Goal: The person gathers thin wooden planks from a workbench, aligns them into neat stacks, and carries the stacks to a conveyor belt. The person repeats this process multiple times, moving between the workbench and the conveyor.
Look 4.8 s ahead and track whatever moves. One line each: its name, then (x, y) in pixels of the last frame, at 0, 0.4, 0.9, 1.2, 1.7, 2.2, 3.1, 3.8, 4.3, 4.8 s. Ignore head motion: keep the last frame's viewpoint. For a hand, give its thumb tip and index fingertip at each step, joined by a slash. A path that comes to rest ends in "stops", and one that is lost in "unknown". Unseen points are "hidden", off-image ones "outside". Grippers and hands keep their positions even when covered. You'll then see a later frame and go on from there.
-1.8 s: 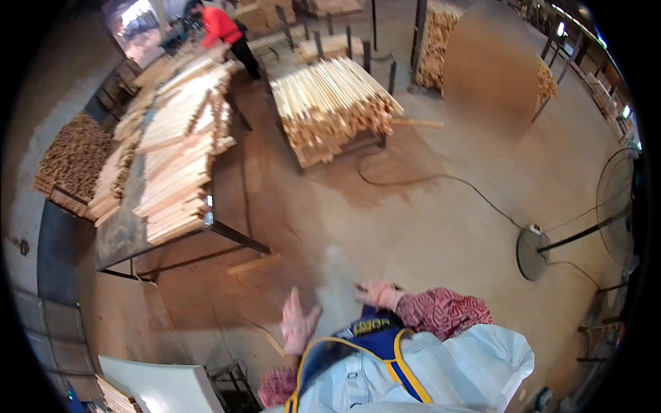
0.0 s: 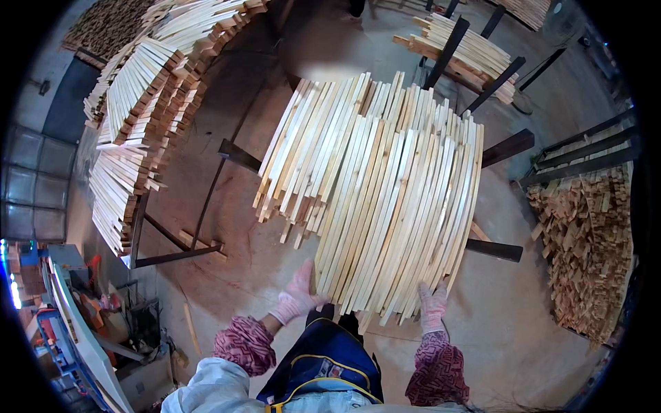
bundle of thin wooden planks: (398, 217) (395, 239) (348, 274) (321, 345) (229, 403) (268, 356) outside (164, 365) (181, 340) (184, 271)
left hand: (330, 289)/(313, 250) (331, 278)/(314, 242) (331, 282)/(331, 269) (318, 328)/(319, 309) (245, 400)/(229, 372) (279, 366)/(242, 353) (224, 410)/(199, 407) (192, 356)/(174, 342) (200, 388)/(174, 375) outside
right hand: (427, 277)/(436, 272) (410, 293)/(430, 289) (418, 306)/(413, 302) (410, 328)/(407, 328) (360, 331)/(360, 315) (315, 241)/(301, 217) (189, 291)/(191, 233) (192, 287)/(190, 222) (207, 293)/(201, 228) (250, 262)/(257, 216)

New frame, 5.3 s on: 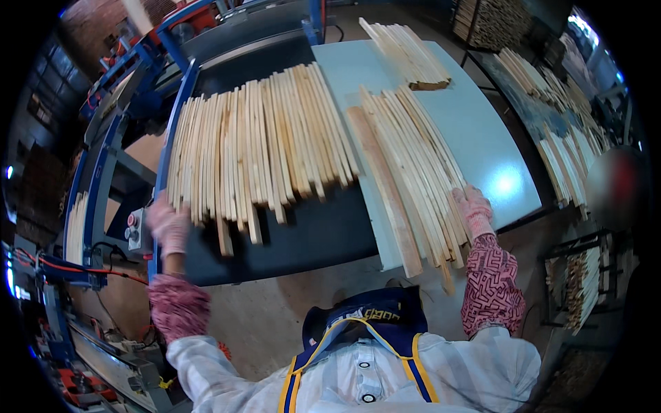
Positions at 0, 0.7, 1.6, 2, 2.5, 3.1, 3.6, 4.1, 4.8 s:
bundle of thin wooden planks: (413, 173) (414, 175) (266, 86) stops
bundle of thin wooden planks: hidden hidden (596, 265) (596, 265) (596, 265) (595, 266) (595, 266) (586, 274) (580, 280)
left hand: (187, 206)/(168, 193) (400, 197)/(382, 177) (556, 339)/(569, 327) (570, 300)/(575, 288) (587, 261)/(583, 252) (584, 257)/(578, 249) (587, 261)/(581, 254) (581, 248)/(573, 254) (573, 255)/(563, 263)
right hand: (455, 190)/(471, 184) (443, 196)/(447, 185) (517, 363)/(513, 363) (545, 343)/(540, 346) (583, 308)/(581, 307) (588, 292)/(585, 305) (589, 288)/(583, 304) (573, 322)/(573, 319) (568, 322)/(571, 320)

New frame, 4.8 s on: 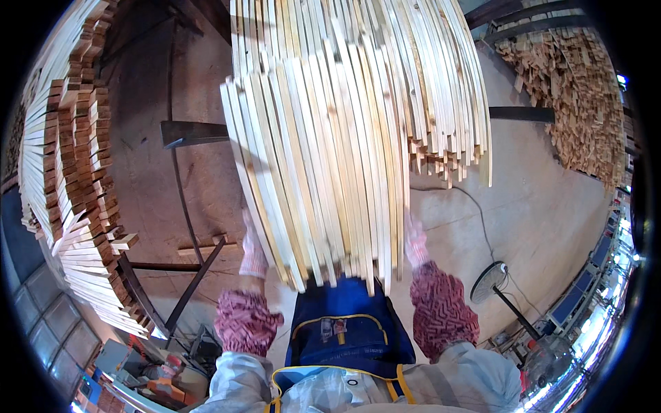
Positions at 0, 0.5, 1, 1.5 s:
bundle of thin wooden planks: (322, 165) (332, 184) (333, 160) (174, 184)
left hand: (242, 212)/(261, 212) (262, 207)/(278, 204) (242, 227)/(266, 209) (175, 336)/(176, 301)
right hand: (400, 227)/(405, 206) (405, 201)/(405, 183) (420, 172)/(407, 162) (255, 134)/(236, 137)

